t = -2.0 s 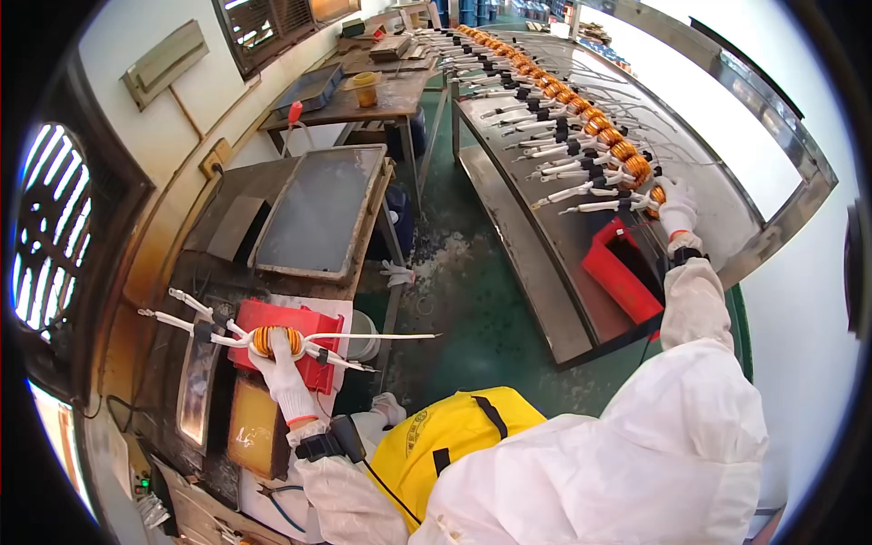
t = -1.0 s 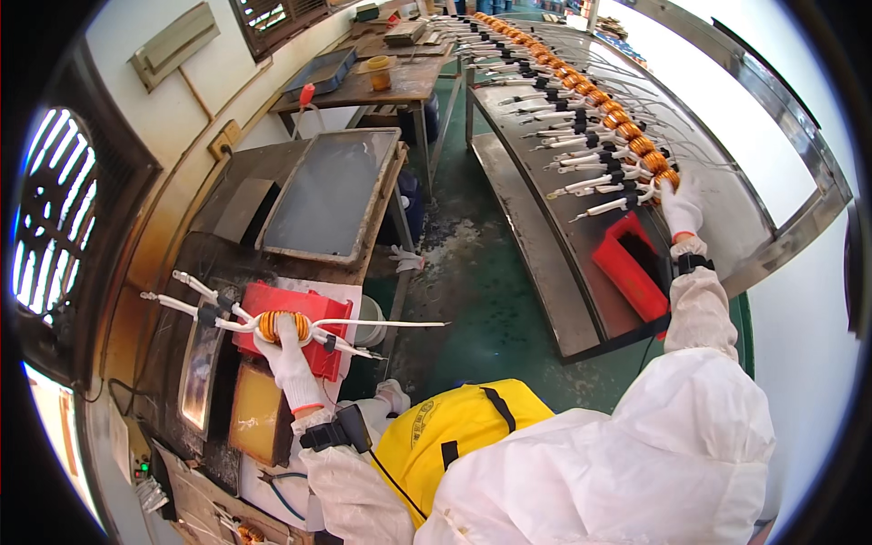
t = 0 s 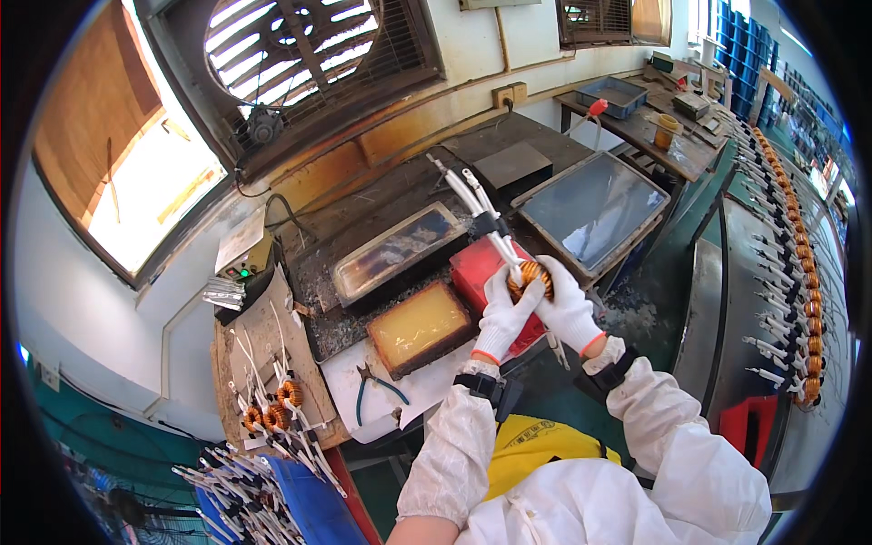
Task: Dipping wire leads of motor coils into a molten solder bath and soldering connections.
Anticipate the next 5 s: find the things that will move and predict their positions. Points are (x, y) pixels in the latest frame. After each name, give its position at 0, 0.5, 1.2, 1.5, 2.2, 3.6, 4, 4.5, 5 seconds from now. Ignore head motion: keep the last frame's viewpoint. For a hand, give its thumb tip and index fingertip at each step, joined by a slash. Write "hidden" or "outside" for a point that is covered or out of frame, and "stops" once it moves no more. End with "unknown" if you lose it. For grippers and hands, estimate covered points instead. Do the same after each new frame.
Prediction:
copper toroidal coil with white leads: (530, 281) (621, 293) (646, 289) (645, 286) (754, 247) (803, 420) (802, 419) (805, 405) (802, 410)
left hand: (542, 287)/(504, 267) (529, 289)/(498, 270) (535, 293)/(507, 269) (535, 293)/(508, 269) (528, 291)/(508, 269) (518, 287)/(506, 270) stops
right hand: (535, 290)/(543, 257) (626, 296)/(624, 278) (649, 292)/(651, 274) (648, 290)/(649, 272) (764, 250)/(760, 224) (801, 431)/(815, 409) (787, 409)/(816, 408) (798, 393)/(819, 401) (810, 419)/(804, 420)

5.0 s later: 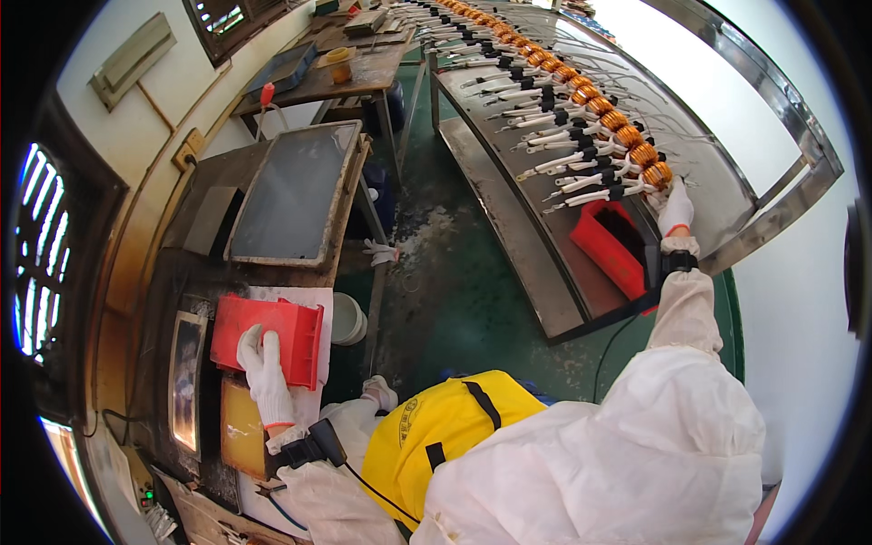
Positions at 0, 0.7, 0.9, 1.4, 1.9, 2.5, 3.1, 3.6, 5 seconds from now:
copper toroidal coil with white leads: outside outside outside outside outside outside outside outside (268, 536)
left hand: (266, 336)/(257, 326) (264, 337)/(257, 328) (268, 336)/(259, 327) (292, 346)/(287, 327) (283, 476)/(276, 470) outside outside outside (288, 536)/(269, 536)
right hand: (674, 175)/(668, 179) (643, 158)/(652, 141) (613, 153)/(615, 136) (545, 170)/(539, 158) (403, 261)/(390, 256) (369, 336)/(355, 336) (374, 352)/(362, 352) (385, 346)/(374, 346) (376, 357)/(366, 357)

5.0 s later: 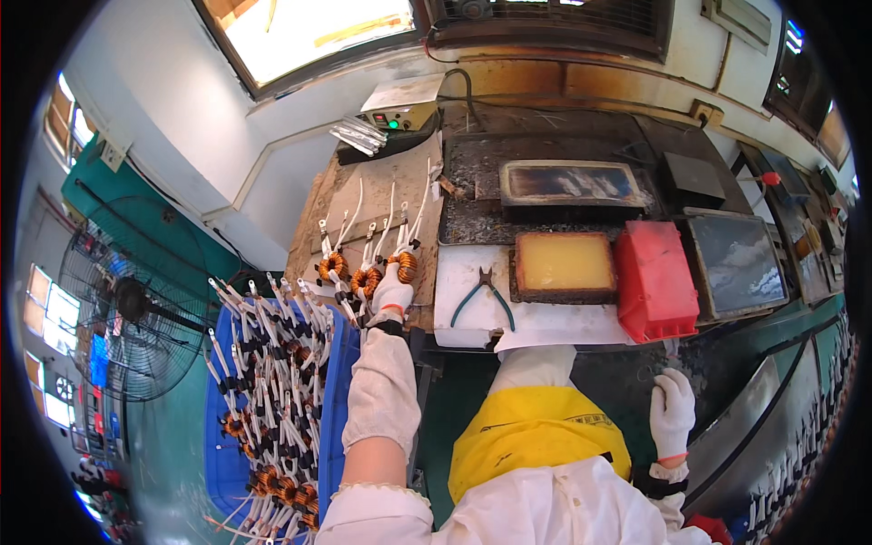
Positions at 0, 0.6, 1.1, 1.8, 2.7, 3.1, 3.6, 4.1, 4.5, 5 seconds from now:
copper toroidal coil with white leads: (402, 267) (415, 274) (595, 359) (675, 279) (666, 266) (667, 268) (665, 269) (668, 270) stops
copper toroidal coil with white leads: (367, 281) (367, 281) (367, 281) (367, 281) (367, 281) (367, 281) (367, 281) (367, 281) (371, 279) (382, 265)
left hand: (403, 287)/(394, 264) (416, 303)/(418, 280) (576, 372)/(587, 329) (580, 371)/(591, 352) (592, 248)/(592, 243) (538, 276)/(546, 269) (499, 295)/(500, 283) (384, 296)/(366, 287) (385, 293)/(368, 284) (383, 271)/(388, 265)
right hand: (661, 389)/(662, 381) (657, 376)/(658, 368) (611, 366)/(607, 340) (673, 283)/(679, 266) (659, 270)/(668, 255) (669, 272)/(672, 255) (667, 271)/(672, 254) (671, 273)/(675, 256) (676, 276)/(676, 258) (687, 282)/(681, 243)

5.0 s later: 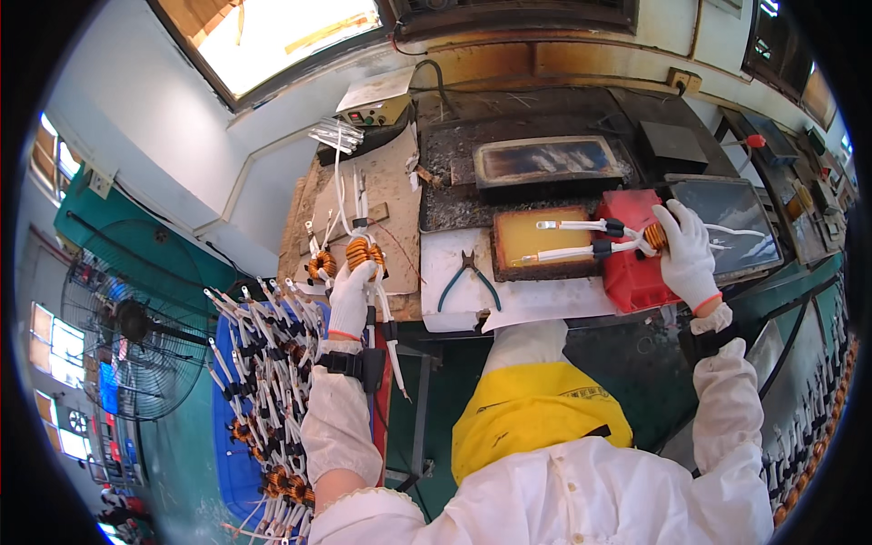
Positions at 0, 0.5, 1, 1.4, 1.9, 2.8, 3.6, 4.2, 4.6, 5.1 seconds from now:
copper toroidal coil with white leads: (655, 237) (674, 242) (674, 242) (667, 234) (665, 225) (650, 227) stops
copper toroidal coil with white leads: (364, 258) (486, 321) (649, 331) (661, 270) (673, 246) (664, 250) (665, 253) (665, 249) stops
left hand: (367, 264)/(372, 257) (477, 357)/(483, 311) (606, 341)/(618, 298) (674, 270)/(657, 198) (658, 273)/(650, 201) (558, 275)/(556, 225) (513, 241)/(526, 241) (547, 239)/(540, 220) (558, 269)/(544, 230) (614, 235)/(611, 208)
right hand: (673, 249)/(661, 210) (586, 346)/(574, 320) (643, 328)/(647, 307) (659, 275)/(664, 247) (666, 261)/(674, 225) (662, 256)/(657, 210) stops

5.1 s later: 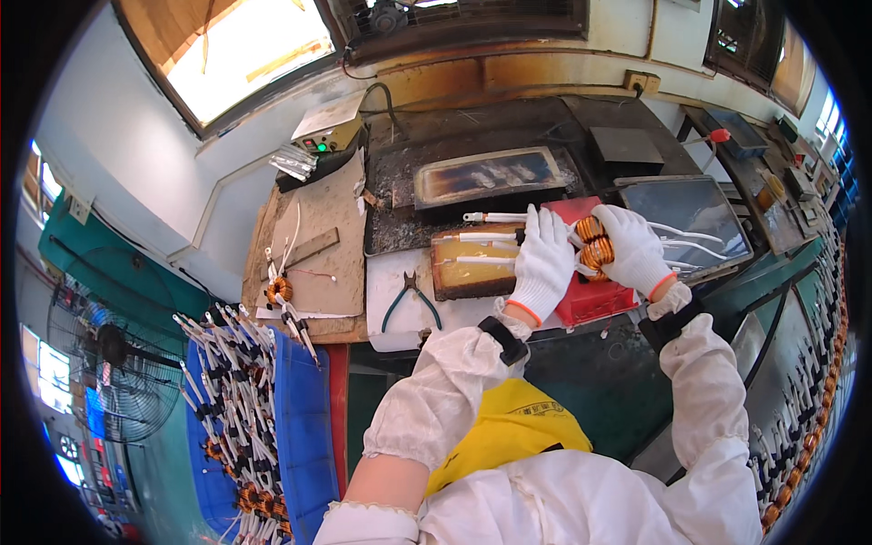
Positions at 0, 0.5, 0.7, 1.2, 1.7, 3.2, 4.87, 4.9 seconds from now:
copper toroidal coil with white leads: (589, 229) (586, 222) (587, 223) (585, 221) (583, 221) (582, 222) (587, 192) (586, 191)
copper toroidal coil with white leads: (597, 253) (595, 247) (596, 247) (593, 246) (591, 245) (591, 246) (580, 213) (580, 213)
left hand: (555, 246)/(551, 219) (564, 241)/(550, 214) (563, 242)/(553, 220) (563, 244)/(555, 233) (564, 250)/(554, 239) (561, 250)/(555, 244) (565, 202)/(567, 186) (566, 202)/(568, 186)
right hand: (603, 259)/(597, 217) (603, 250)/(596, 206) (604, 251)/(596, 207) (601, 247)/(594, 204) (598, 247)/(591, 208) (600, 248)/(592, 205) (585, 215)/(600, 187) (586, 215)/(600, 187)

